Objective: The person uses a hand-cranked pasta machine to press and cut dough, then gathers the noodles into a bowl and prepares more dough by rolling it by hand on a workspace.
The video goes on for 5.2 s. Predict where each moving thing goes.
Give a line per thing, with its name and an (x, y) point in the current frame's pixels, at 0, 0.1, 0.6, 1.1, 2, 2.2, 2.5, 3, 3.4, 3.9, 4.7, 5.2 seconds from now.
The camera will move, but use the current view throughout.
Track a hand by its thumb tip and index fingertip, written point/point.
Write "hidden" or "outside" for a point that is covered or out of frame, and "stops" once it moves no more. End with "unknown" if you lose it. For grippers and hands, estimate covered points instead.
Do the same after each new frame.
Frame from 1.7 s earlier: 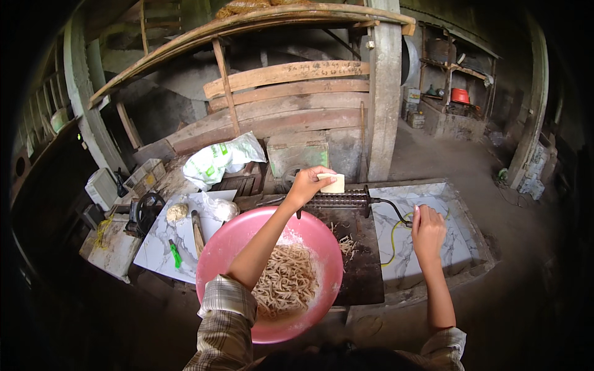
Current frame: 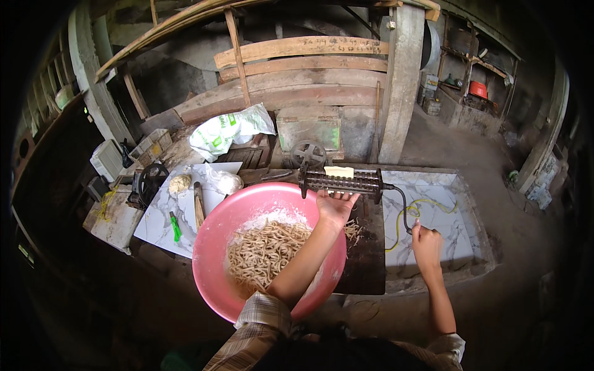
noodle cutter crank handle: (416, 232) (428, 222) (427, 149) (410, 192) (441, 201) stops
handful of cut noodles: hidden (337, 194) (334, 196) (341, 196) (317, 219) (287, 221) (263, 213) (270, 203) (275, 221) (274, 263) hidden hidden
left hand: (325, 185)/(337, 177) (326, 184)/(337, 175) (320, 181)/(330, 172) (327, 184)/(335, 175) (304, 210)/(317, 210) (277, 209)/(288, 208) (263, 213)/(264, 200) (260, 201)/(260, 197) (265, 216)/(268, 214) (264, 260)/(267, 257) outside (202, 348)/(203, 350)
right hand: (417, 222)/(418, 235) (430, 209)/(430, 223) (424, 124)/(427, 141) (404, 182)/(407, 194) (421, 204)/(421, 207) (314, 234)/(308, 234) (271, 219)/(268, 215) (283, 208)/(277, 203) (290, 222)/(278, 216) (296, 259)/(281, 256) (308, 352)/(309, 355) (236, 321)/(237, 323)

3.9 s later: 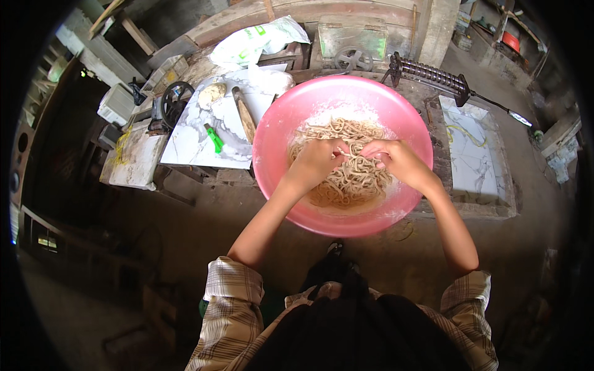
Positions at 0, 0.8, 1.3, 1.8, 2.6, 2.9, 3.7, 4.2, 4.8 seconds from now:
large lump of dough: (213, 94) (213, 94) (213, 94) (213, 94) (223, 96) (222, 97) (223, 95) (226, 97) (221, 95)
left hand: (345, 157)/(346, 154) (263, 318)/(262, 323) (242, 276)/(243, 279) (177, 200)/(180, 203) (226, 89)/(229, 85) (229, 90)/(232, 87) (233, 102)/(233, 88) (233, 103)/(235, 89) (237, 102)/(238, 91)
right hand: (381, 156)/(365, 152) (354, 270)/(354, 274) (281, 240)/(281, 242) (207, 184)/(206, 186) (230, 100)/(247, 93) (233, 97)/(243, 95) (237, 97)/(243, 90) (246, 103)/(254, 101) (247, 98)/(251, 96)

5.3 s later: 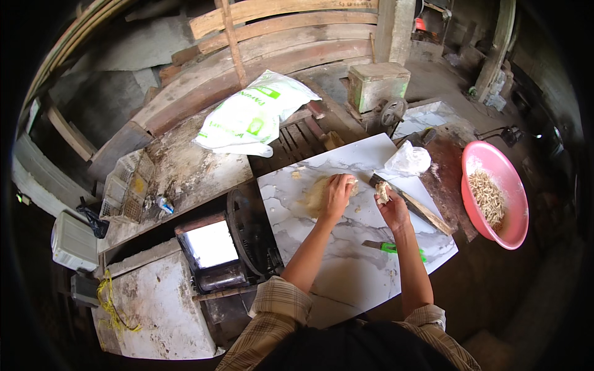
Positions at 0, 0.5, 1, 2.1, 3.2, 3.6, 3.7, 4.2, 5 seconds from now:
small piece of dough: (382, 193) (400, 209) (411, 216) (404, 242) (386, 243) (384, 258) (380, 262) (370, 261) (360, 274)
left hand: (352, 184)/(352, 177) (345, 189)/(338, 177) (404, 205)/(402, 195) (347, 264)/(347, 239) (386, 253)/(375, 227) (360, 253)/(359, 230) (367, 249)/(364, 230) (347, 246)/(366, 241) (346, 269)/(340, 249)
right hand: (388, 185)/(380, 182) (407, 182)/(405, 198) (419, 201)/(418, 192) (407, 210)/(409, 231) (391, 223)/(373, 222) (387, 230)/(384, 249) (380, 238)/(375, 232) (386, 236)/(368, 232) (365, 254)/(360, 263)

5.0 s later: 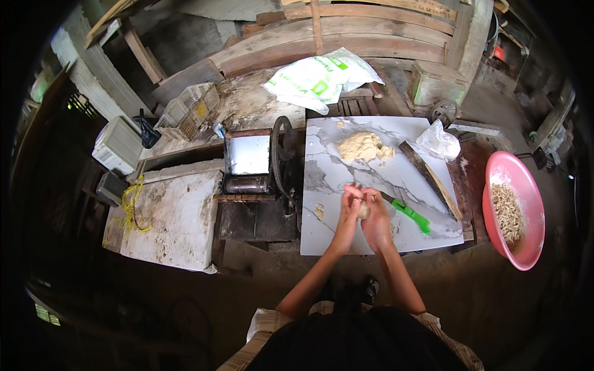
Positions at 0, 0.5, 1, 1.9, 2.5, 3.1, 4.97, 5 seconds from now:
small piece of dough: (363, 211) (372, 213) (372, 208) (398, 204) (386, 216) hidden (361, 212) (361, 212)
left hand: (352, 198)/(353, 184) (358, 195)/(359, 182) (346, 197)/(354, 194) (385, 179)/(387, 173) (372, 166)/(386, 170) (366, 176)/(391, 179) (336, 202)/(340, 193) (339, 205)/(341, 194)
right hand: (372, 192)/(366, 198) (366, 211)/(372, 193) (370, 203)/(366, 196) (396, 188)/(389, 170) (393, 205)/(391, 177) (393, 204)/(375, 180) (360, 214)/(363, 197) (362, 215)/(365, 196)

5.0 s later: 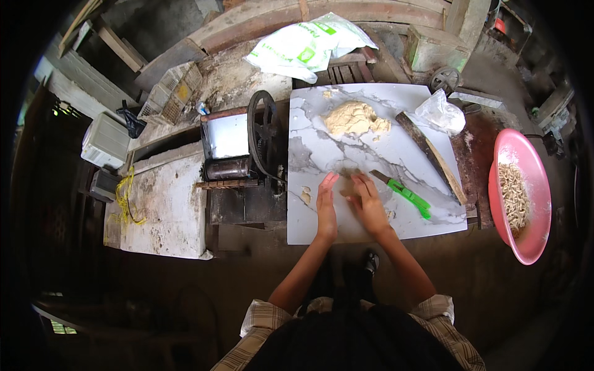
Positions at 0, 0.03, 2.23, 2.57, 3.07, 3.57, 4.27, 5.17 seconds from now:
green utility knife: (405, 193) (405, 193) (442, 151) (449, 158) stops
wooden rolling stick: (432, 157) (432, 157) (424, 155) (421, 155) (421, 184) (373, 183) (371, 173) (374, 182)
left hand: (326, 184)/(331, 172) (330, 186)/(333, 174) (428, 161)/(432, 150) (423, 161)/(427, 154) (399, 166)/(394, 152) (348, 159)/(338, 154) (343, 138)/(319, 124) (341, 161)/(321, 143)
right hand: (354, 195)/(357, 176) (357, 196)/(359, 175) (433, 166)/(439, 158) (420, 174)/(424, 163) (437, 191)/(434, 181) (371, 169)/(375, 174) (370, 153)/(374, 142) (371, 169)/(376, 157)

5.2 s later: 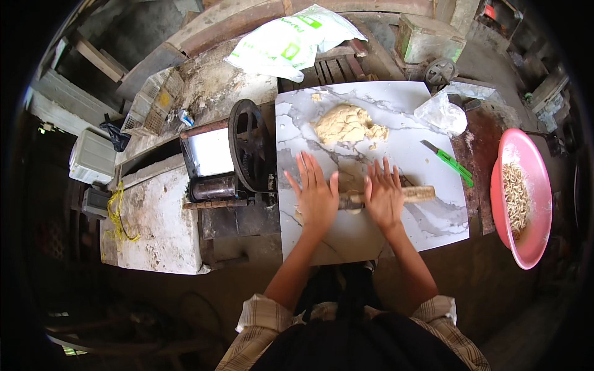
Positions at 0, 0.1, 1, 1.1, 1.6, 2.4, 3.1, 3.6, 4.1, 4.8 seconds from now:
wooden rolling stick: (371, 198) (371, 188) (370, 210) (370, 202) (368, 211) (375, 217) (377, 201) (381, 208) (381, 211) (377, 194)
left hand: (334, 174)/(312, 155) (334, 151)/(309, 134) (341, 196)/(320, 176) (342, 181)/(323, 162) (345, 195)/(334, 177) (360, 191)/(353, 187) (348, 183)/(327, 171) (343, 194)/(317, 175) (341, 197)/(314, 180) (335, 169)/(311, 156)
right hand: (368, 180)/(372, 165) (371, 158)/(378, 144) (370, 196)/(375, 179) (371, 185)/(374, 172) (361, 206)/(374, 184) (378, 226)/(377, 210) (369, 182)/(380, 179) (372, 193)/(382, 174) (369, 199)/(381, 178) (365, 172)/(376, 156)

